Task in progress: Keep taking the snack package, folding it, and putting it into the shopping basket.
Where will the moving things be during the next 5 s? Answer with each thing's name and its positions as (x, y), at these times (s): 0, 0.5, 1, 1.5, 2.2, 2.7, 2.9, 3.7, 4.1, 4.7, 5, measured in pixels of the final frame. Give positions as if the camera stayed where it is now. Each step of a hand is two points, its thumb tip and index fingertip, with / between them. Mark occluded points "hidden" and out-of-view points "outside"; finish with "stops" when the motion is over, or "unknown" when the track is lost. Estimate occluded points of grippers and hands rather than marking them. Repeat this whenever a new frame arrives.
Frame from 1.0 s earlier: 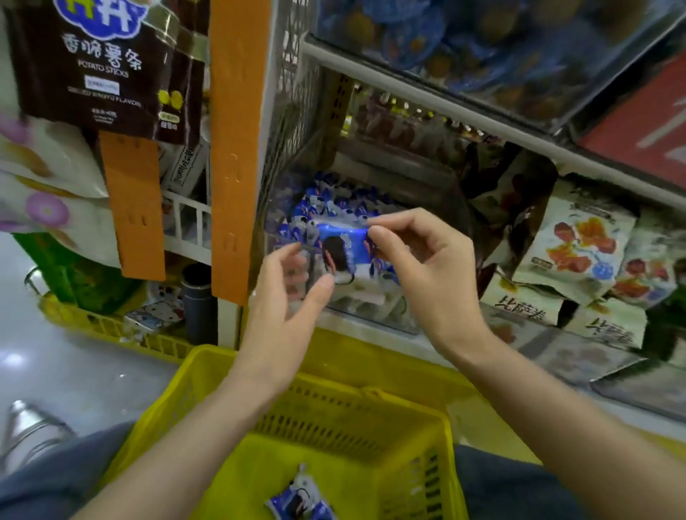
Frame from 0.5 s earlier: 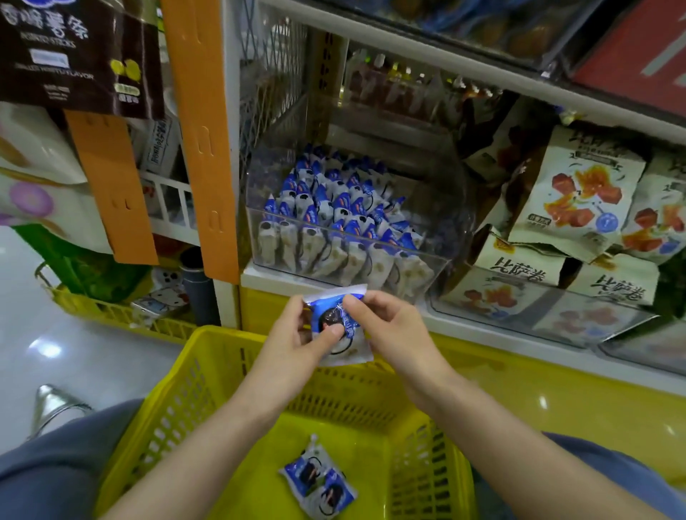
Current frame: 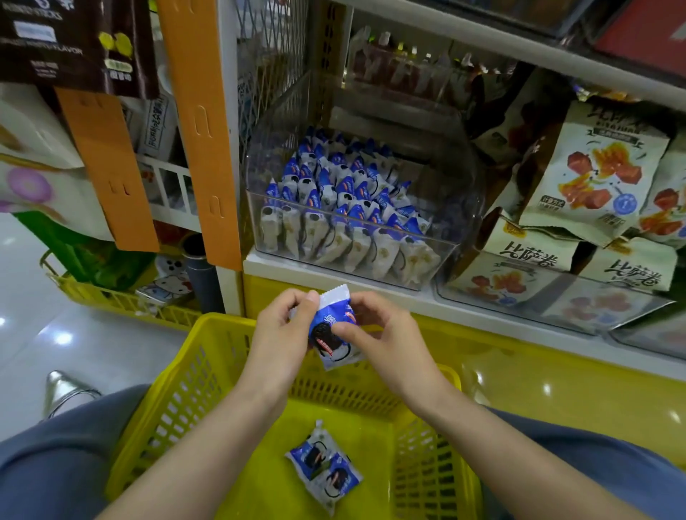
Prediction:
small blue and white cookie packet: (333, 328) (335, 334) (355, 304) (362, 318) (359, 321) (348, 332) (342, 338) (341, 326) (347, 318) (353, 274) (411, 157)
left hand: (315, 288)/(324, 312) (310, 284)/(324, 299) (341, 309)/(338, 302) (360, 332)/(368, 314) (355, 324)/(355, 300) (335, 312)/(338, 305) (335, 308)/(328, 313) (318, 311)/(328, 295) (330, 297)/(344, 306) (337, 232)/(337, 263) (340, 177)/(344, 161)
right hand: (328, 325)/(328, 304) (334, 343)/(334, 323) (354, 321)/(354, 312) (361, 305)/(346, 312) (358, 307)/(347, 310) (335, 326)/(329, 312) (329, 335)/(323, 308) (329, 325)/(331, 301) (321, 352)/(343, 295) (366, 286)/(356, 271) (423, 161)/(422, 159)

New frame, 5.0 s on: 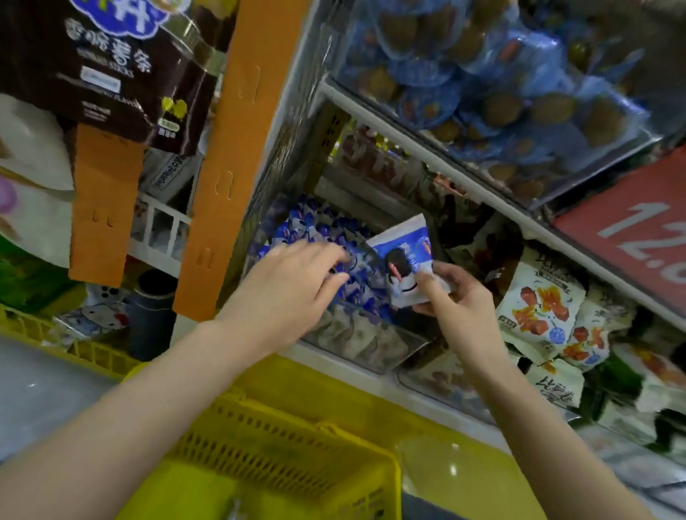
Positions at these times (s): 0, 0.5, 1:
small blue and white cookie packet: (406, 262) (392, 228) (383, 233)
left hand: (349, 269)/(350, 252) (319, 284)/(309, 295) (319, 284)/(310, 293)
right hand: (417, 268)/(414, 264) (393, 237)/(403, 236) (389, 240)/(394, 241)

